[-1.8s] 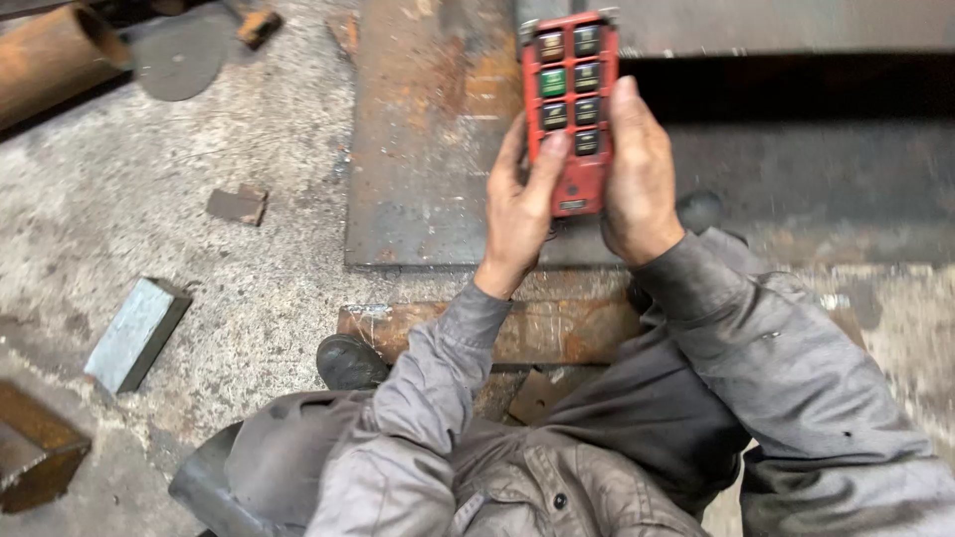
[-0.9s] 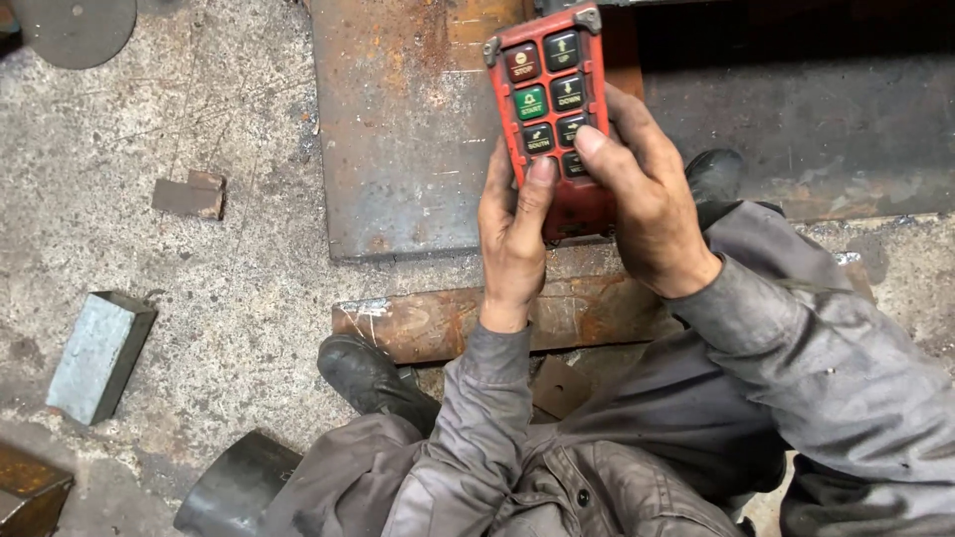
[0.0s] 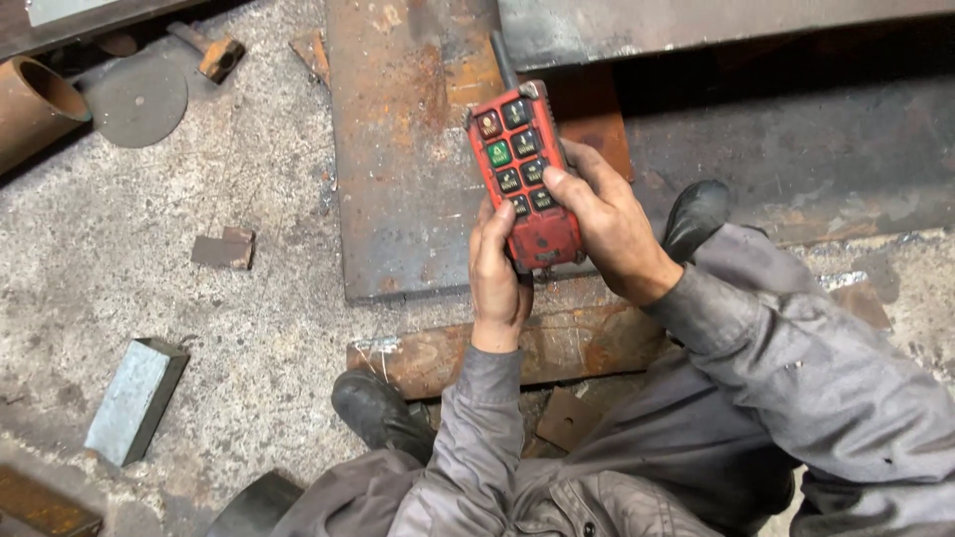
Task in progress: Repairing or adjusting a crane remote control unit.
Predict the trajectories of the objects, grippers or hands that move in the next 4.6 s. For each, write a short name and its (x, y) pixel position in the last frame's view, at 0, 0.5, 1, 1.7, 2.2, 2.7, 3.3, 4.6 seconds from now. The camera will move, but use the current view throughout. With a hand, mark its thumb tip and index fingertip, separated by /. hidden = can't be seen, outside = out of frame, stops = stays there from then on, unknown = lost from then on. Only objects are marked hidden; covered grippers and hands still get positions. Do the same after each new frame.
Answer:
red and black crane remote control: (525, 179) (550, 179) (563, 184) (572, 188) (568, 192) (568, 192) (562, 191) (557, 197)
left hand: (502, 208)/(518, 172) (527, 197)/(546, 167) (547, 200)/(562, 165) (559, 202)/(562, 163) (555, 206)/(563, 174) (536, 206)/(561, 179) (526, 199)/(555, 179) (541, 192)/(553, 181)
right hand: (556, 173)/(539, 150) (580, 166)/(566, 148) (588, 165)/(580, 153) (594, 165)/(585, 161) (588, 168)/(578, 168) (590, 170)/(579, 171) (588, 171)/(576, 170) (584, 178)/(576, 174)

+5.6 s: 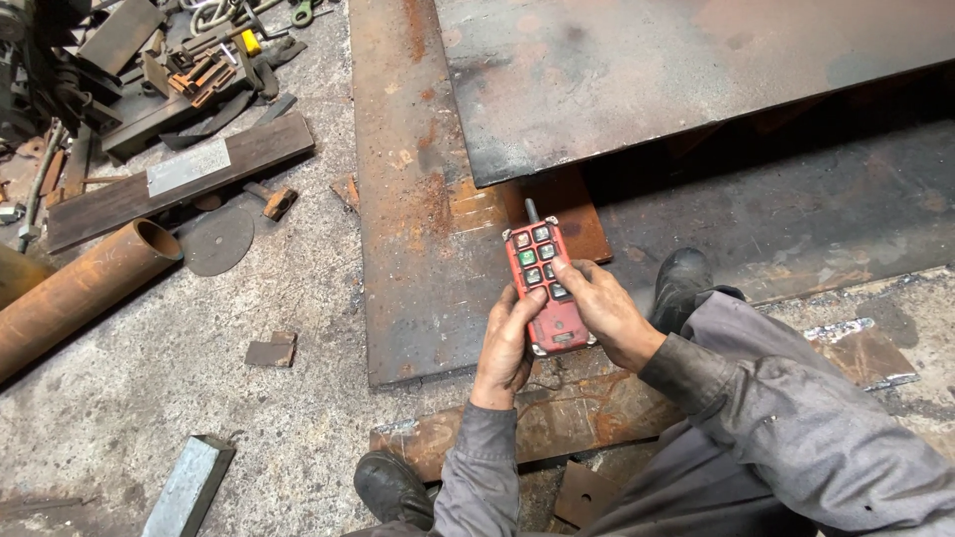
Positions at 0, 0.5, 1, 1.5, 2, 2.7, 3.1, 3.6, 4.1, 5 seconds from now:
red and black crane remote control: (545, 286) (541, 286) (544, 287) (545, 289) (547, 289) (546, 273) (542, 273) (541, 274) (533, 274) (482, 262)
left hand: (536, 293)/(543, 274) (523, 287)/(540, 272) (522, 288)/(543, 275) (532, 292)/(543, 271) (536, 293)/(544, 271) (540, 286)/(544, 262) (535, 284)/(537, 259) (536, 288)/(535, 260) (531, 291)/(521, 255) (486, 280)/(477, 254)
right hand: (563, 261)/(554, 271) (563, 252)/(554, 264) (559, 257)/(560, 260) (550, 268)/(559, 261) (552, 269)/(558, 261) (555, 263)/(565, 244) (550, 256)/(553, 249) (554, 263)/(550, 249) (548, 271)/(542, 241) (532, 293)/(525, 264)

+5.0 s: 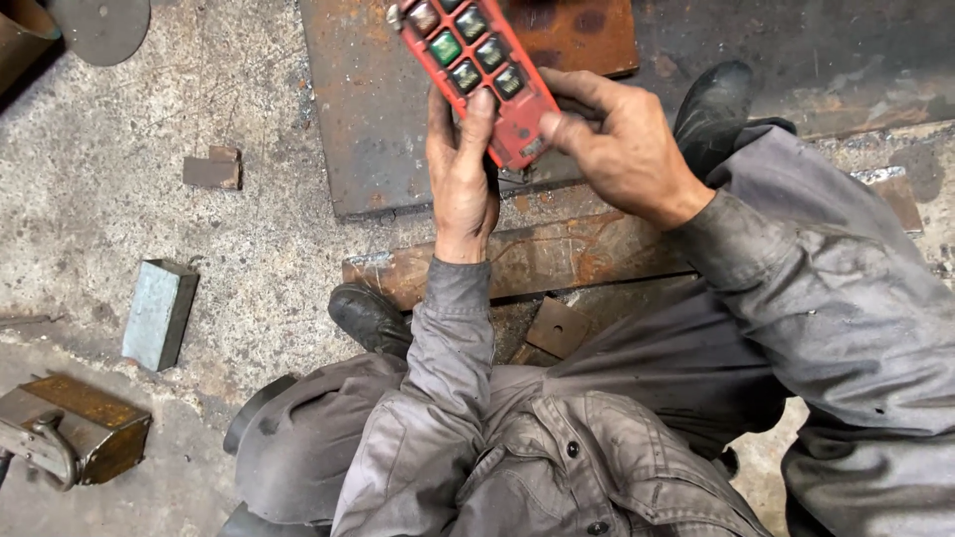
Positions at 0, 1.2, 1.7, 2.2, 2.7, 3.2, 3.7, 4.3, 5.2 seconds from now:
red and black crane remote control: (475, 72) (436, 82) (432, 77) (429, 78) (433, 79) (461, 191) (519, 218) (557, 252) (519, 220)
left hand: (481, 101)/(466, 57) (439, 114)/(410, 87) (430, 107)/(406, 70) (450, 110)/(401, 74) (473, 110)/(413, 79) (387, 169)/(466, 145) (477, 149)/(523, 140) (532, 156)/(548, 133) (526, 136)/(517, 134)
right hand: (545, 122)/(537, 75) (531, 122)/(540, 111) (532, 153)/(528, 147) (532, 142)/(531, 132) (529, 144)/(533, 138) (579, 80)/(574, 73) (591, 103)/(593, 91) (555, 120)/(564, 108) (552, 139)/(548, 113)

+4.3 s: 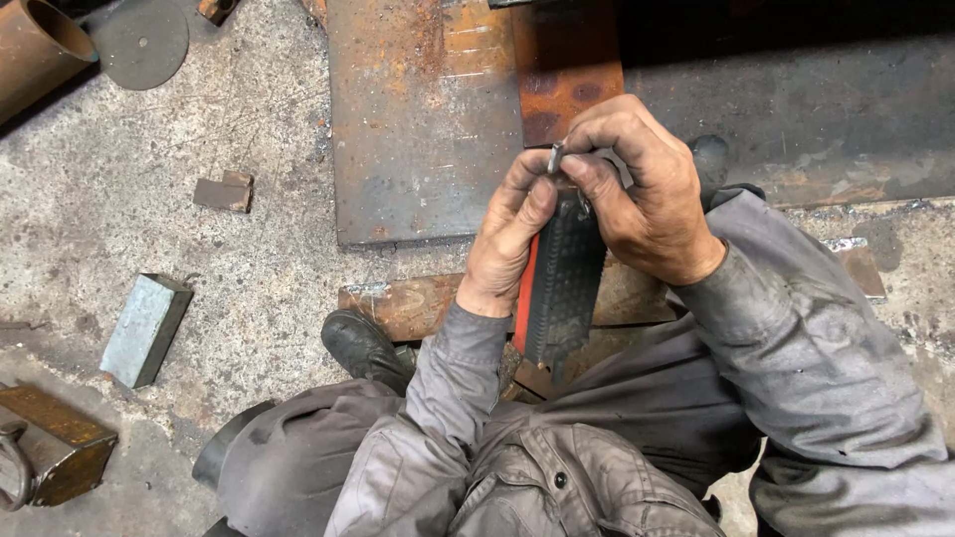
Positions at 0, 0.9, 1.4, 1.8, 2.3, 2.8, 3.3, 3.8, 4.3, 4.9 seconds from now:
red and black crane remote control: (560, 276) (527, 245) (539, 242) (537, 247) (538, 248) (551, 267) (554, 274) (541, 258) (541, 264) (536, 251)
left hand: (543, 189)/(558, 171) (538, 171)/(530, 169) (554, 178)/(548, 169) (563, 190)/(554, 176) (558, 190)/(552, 178) (536, 179)/(540, 164) (552, 197)/(558, 192) (557, 190)/(553, 185) (556, 196)/(555, 194) (564, 189)/(554, 177)
right hand: (567, 159)/(575, 149) (562, 175)/(560, 153) (569, 164)/(567, 158) (580, 167)/(581, 169) (575, 155)/(561, 160) (555, 165)/(557, 144) (577, 135)/(572, 155) (569, 163)/(571, 155) (578, 172)/(570, 170) (587, 140)/(587, 146)

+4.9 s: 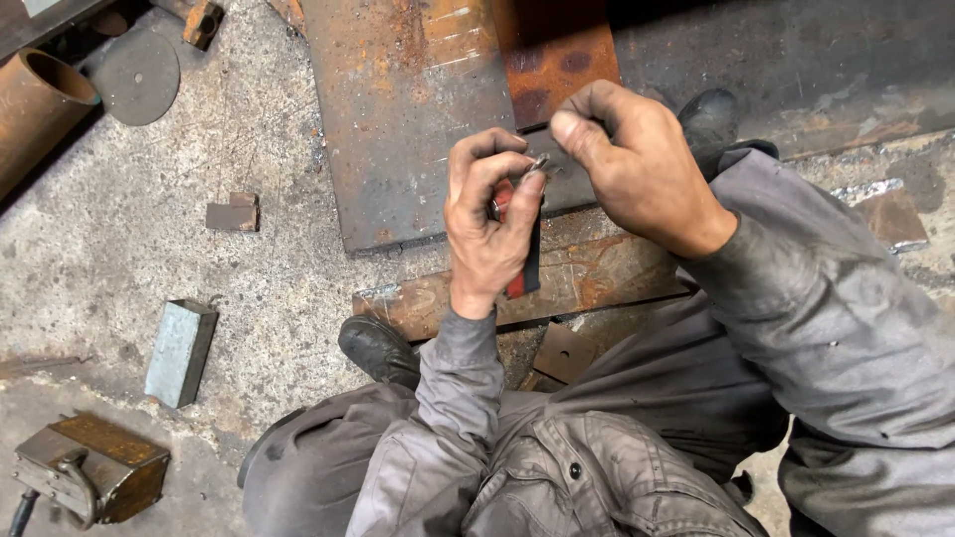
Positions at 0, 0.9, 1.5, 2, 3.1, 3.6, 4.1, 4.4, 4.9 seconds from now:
red and black crane remote control: (519, 243) (505, 204) (522, 247) (525, 254) (538, 268) (537, 270) (515, 242) (521, 239) (530, 252)
left hand: (541, 175)/(529, 164) (540, 167)/(521, 157) (531, 174)/(526, 166) (538, 172)/(541, 169) (507, 159)/(519, 151) (514, 167)/(530, 165) (511, 164)/(509, 155) (530, 173)/(521, 161) (503, 168)/(512, 158)
right hand: (560, 120)/(563, 125) (545, 140)/(543, 144) (542, 150)/(544, 143) (546, 131)/(552, 160) (542, 148)/(537, 132) (541, 136)/(541, 141) (534, 158)/(537, 148) (555, 150)/(549, 156) (561, 128)/(552, 148)

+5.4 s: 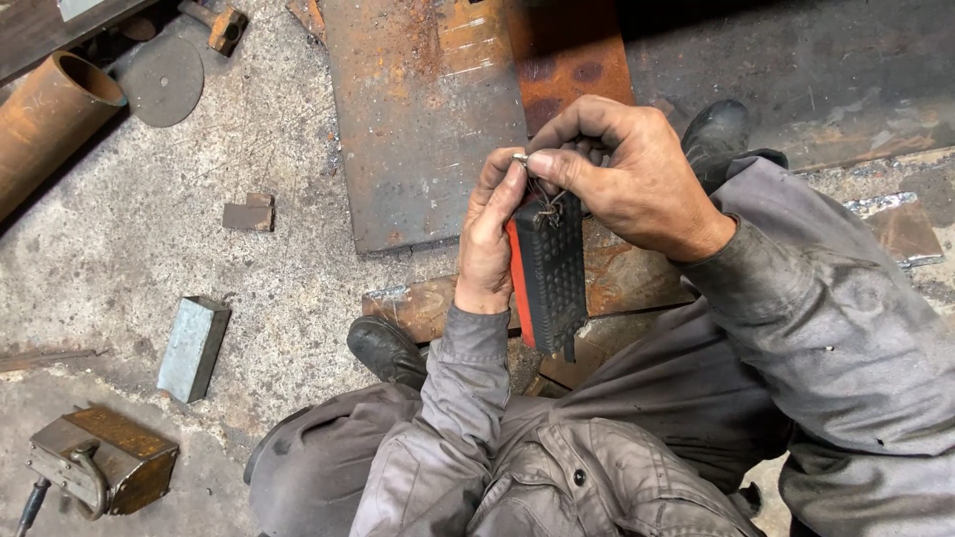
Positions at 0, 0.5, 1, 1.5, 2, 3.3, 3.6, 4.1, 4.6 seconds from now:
left hand: (513, 172)/(525, 156) (518, 173)/(532, 163) (509, 170)/(526, 165) (490, 161)/(505, 157) (505, 166)/(518, 154) (509, 173)/(523, 167) (499, 168)/(511, 161) (508, 172)/(526, 163) (507, 171)/(523, 165)
right hand: (538, 163)/(538, 150) (541, 158)/(543, 160) (541, 141)/(536, 151) (542, 126)/(540, 93) (528, 157)/(527, 152) (540, 145)/(538, 154) (537, 150)/(525, 133) (529, 175)/(527, 163) (537, 147)/(534, 147)

